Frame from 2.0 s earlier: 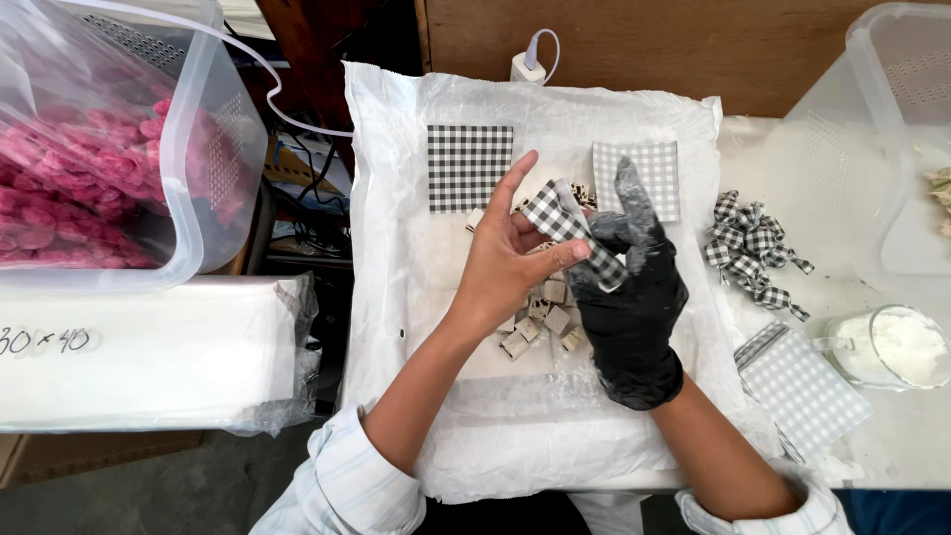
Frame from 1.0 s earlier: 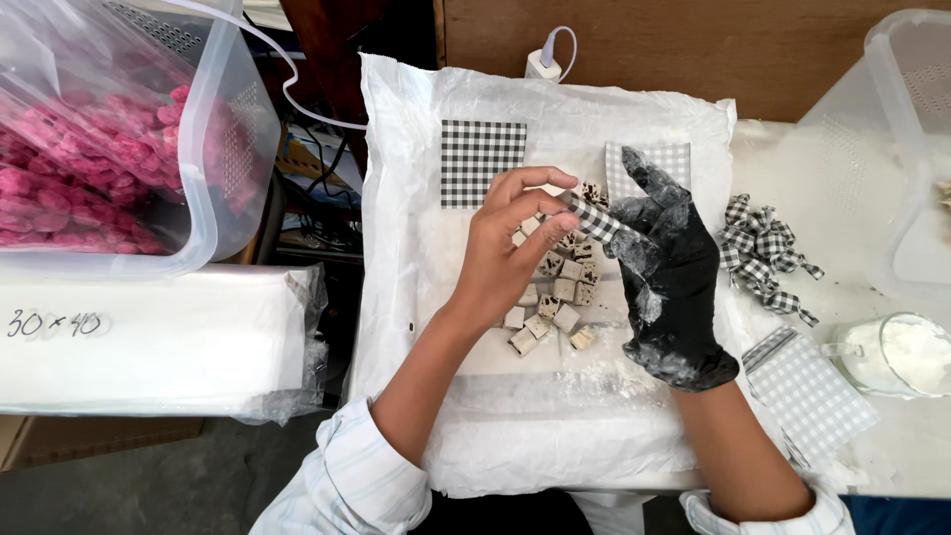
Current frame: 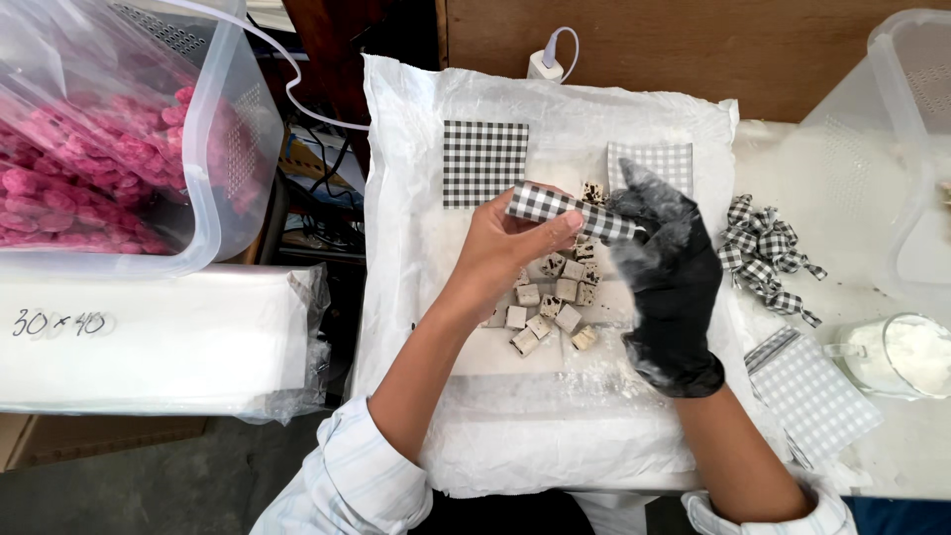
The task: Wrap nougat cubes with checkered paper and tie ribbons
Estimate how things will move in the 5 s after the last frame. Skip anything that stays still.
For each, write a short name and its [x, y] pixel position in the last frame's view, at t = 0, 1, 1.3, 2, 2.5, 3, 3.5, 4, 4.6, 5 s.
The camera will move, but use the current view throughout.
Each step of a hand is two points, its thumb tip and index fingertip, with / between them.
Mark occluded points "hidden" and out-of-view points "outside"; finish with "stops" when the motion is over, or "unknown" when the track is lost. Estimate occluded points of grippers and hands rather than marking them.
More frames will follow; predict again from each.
nougat in black-and-white checkered wrapper: [576, 215] [571, 227] [579, 231] [568, 226] stops
left hand: [580, 227]/[572, 212] [591, 236]/[581, 209] [593, 250]/[591, 222] [586, 251]/[581, 220] [584, 249]/[579, 217] [587, 251]/[589, 233] [579, 239]/[580, 221] [583, 251]/[584, 230] [579, 243]/[574, 202] [582, 248]/[577, 216]
right hand: [600, 240]/[645, 184] [597, 241]/[619, 212] [593, 229]/[603, 205] [628, 217]/[622, 206] [607, 240]/[640, 207] [600, 260]/[613, 229] [607, 241]/[629, 215] [628, 233]/[621, 217] [605, 250]/[605, 229] [611, 246]/[608, 233]

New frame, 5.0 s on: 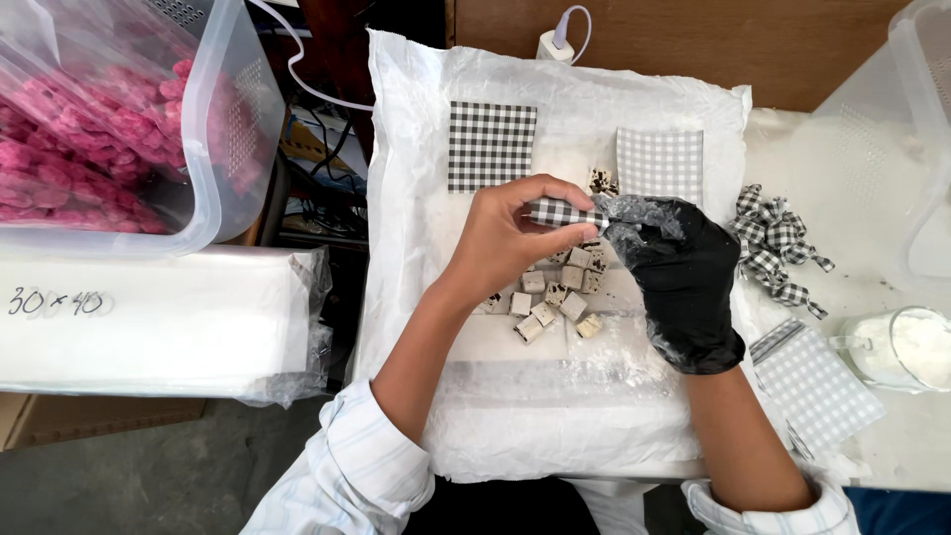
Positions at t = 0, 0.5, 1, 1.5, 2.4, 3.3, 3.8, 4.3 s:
nougat in black-and-white checkered wrapper: [574, 215] [590, 230] [587, 218] [595, 219] [585, 228] [587, 217] stops
left hand: [594, 234]/[590, 201] [604, 246]/[611, 224] [601, 236]/[604, 203] [606, 249]/[617, 234] [602, 248]/[610, 219] [598, 239]/[595, 204] [596, 240]/[601, 209] [596, 238]/[584, 164]
right hand: [622, 233]/[619, 220] [620, 222]/[627, 197] [633, 221]/[657, 201] [622, 211]/[654, 190] [604, 230]/[613, 207] [614, 212]/[642, 183] [622, 227]/[635, 197] [631, 217]/[647, 195]

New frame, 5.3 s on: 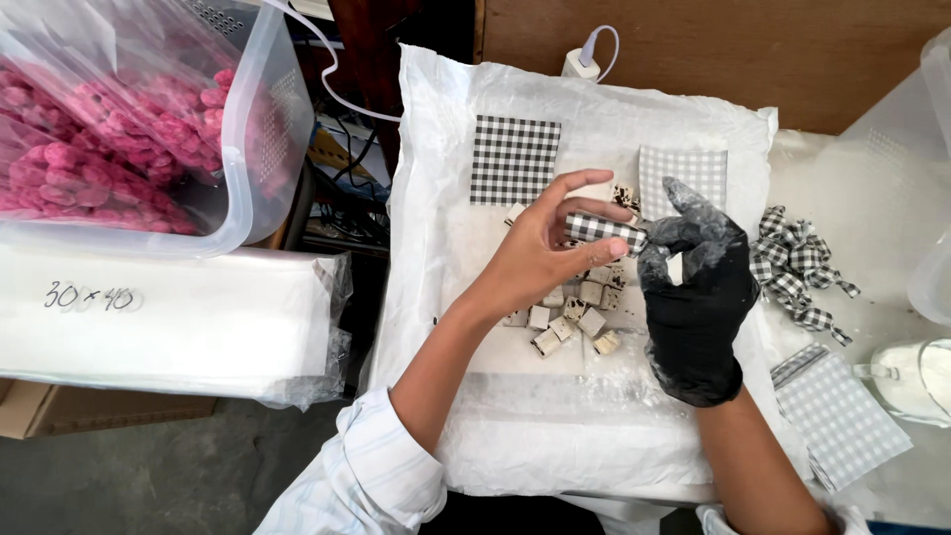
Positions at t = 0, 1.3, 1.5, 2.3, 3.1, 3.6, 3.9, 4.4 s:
nougat in black-and-white checkered wrapper: [615, 233] [605, 244] [608, 238] [613, 237] [617, 237] [629, 257] [638, 261] [647, 250]
left hand: [621, 252]/[607, 180] [625, 273]/[620, 189] [630, 266]/[622, 195] [630, 263]/[630, 195] [619, 268]/[600, 191] [626, 269]/[615, 244] [627, 275]/[615, 263] [632, 264]/[622, 258]
right hand: [648, 244]/[670, 222] [642, 251]/[653, 234] [633, 252]/[652, 218] [623, 245]/[657, 214] [645, 246]/[649, 239] [626, 249]/[656, 219] [624, 256]/[652, 226] [624, 261]/[650, 231]

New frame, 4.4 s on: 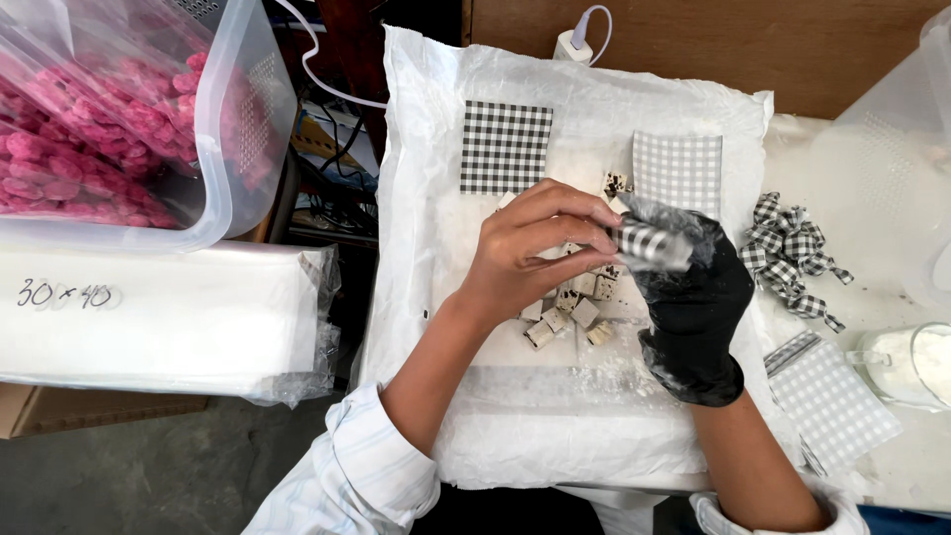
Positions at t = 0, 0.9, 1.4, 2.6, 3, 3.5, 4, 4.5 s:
nougat in black-and-white checkered wrapper: [639, 241] [614, 229] [611, 219] [596, 231] [582, 226] [582, 227] [590, 234] [593, 231]
left hand: [624, 256]/[614, 250] [621, 244]/[607, 176] [618, 238]/[618, 215] [623, 250]/[618, 221] [606, 246]/[605, 219] [606, 247]/[606, 218] [613, 257]/[619, 225] [610, 258]/[614, 216]
right hand: [616, 252]/[642, 221] [607, 235]/[640, 195] [638, 223]/[663, 193] [624, 230]/[641, 215] [620, 235]/[633, 219] [623, 236]/[635, 217] [624, 230]/[632, 209] [622, 237]/[627, 213]

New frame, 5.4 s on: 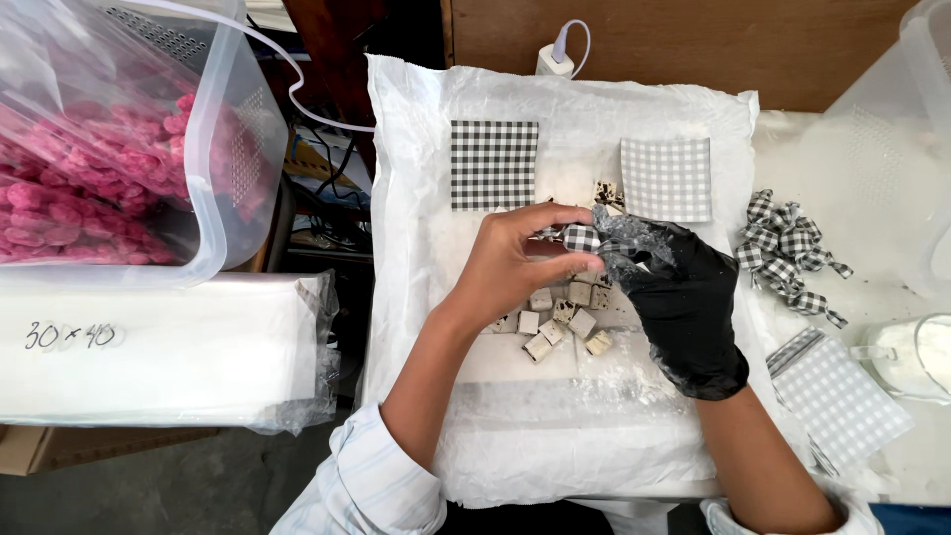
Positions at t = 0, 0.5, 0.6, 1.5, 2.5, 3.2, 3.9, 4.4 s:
nougat in black-and-white checkered wrapper: [581, 238] [577, 235] [577, 236] [589, 253] [595, 244] [594, 252] [588, 246] [584, 255]
left hand: [599, 268]/[596, 220] [595, 254]/[596, 221] [595, 257]/[597, 223] [605, 271]/[613, 236] [610, 265]/[614, 231] [615, 277]/[620, 233] [606, 267]/[603, 233] [590, 239]/[595, 232]
right hand: [607, 266]/[625, 222] [607, 266]/[625, 221] [608, 265]/[624, 221] [614, 255]/[629, 210] [618, 250]/[629, 225] [607, 236]/[628, 233] [612, 252]/[641, 237] [602, 258]/[639, 244]

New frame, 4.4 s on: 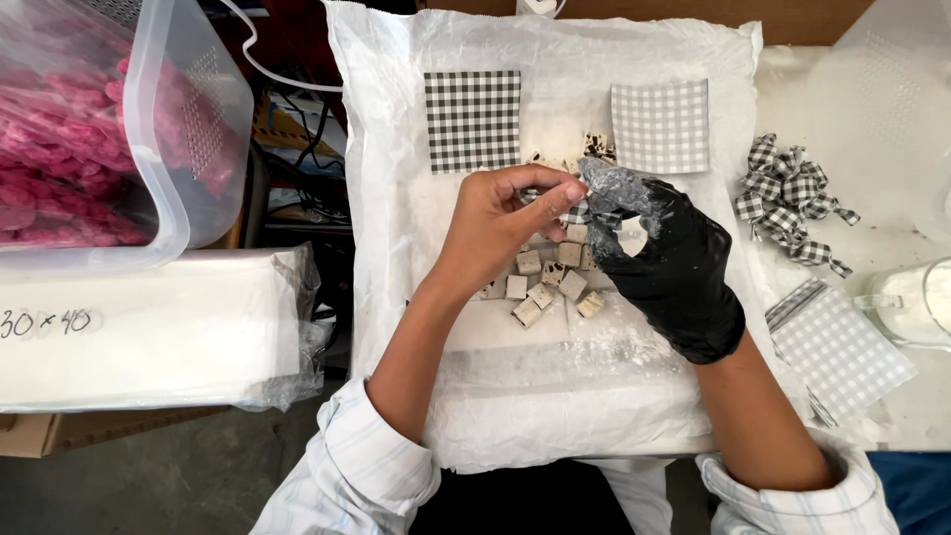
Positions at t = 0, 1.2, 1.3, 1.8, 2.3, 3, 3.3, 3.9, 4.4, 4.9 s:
nougat in black-and-white checkered wrapper: [572, 210] [568, 205] [595, 200] [587, 203] [593, 215] [592, 203] stops
left hand: [575, 191]/[582, 183] [600, 207]/[597, 195] [609, 223]/[607, 178] [605, 225]/[608, 182] [613, 239]/[614, 196] [610, 224]/[600, 181] [606, 225]/[611, 183] [604, 222]/[603, 182] [602, 217]/[604, 180] [608, 224]/[612, 182]
right hand: [593, 213]/[631, 195] [609, 210]/[629, 197] [627, 202]/[630, 189] [614, 227]/[638, 179] [592, 248]/[637, 192] [604, 201]/[637, 183] [599, 213]/[641, 176] [600, 217]/[643, 178] [622, 211]/[646, 144] [631, 202]/[649, 174]

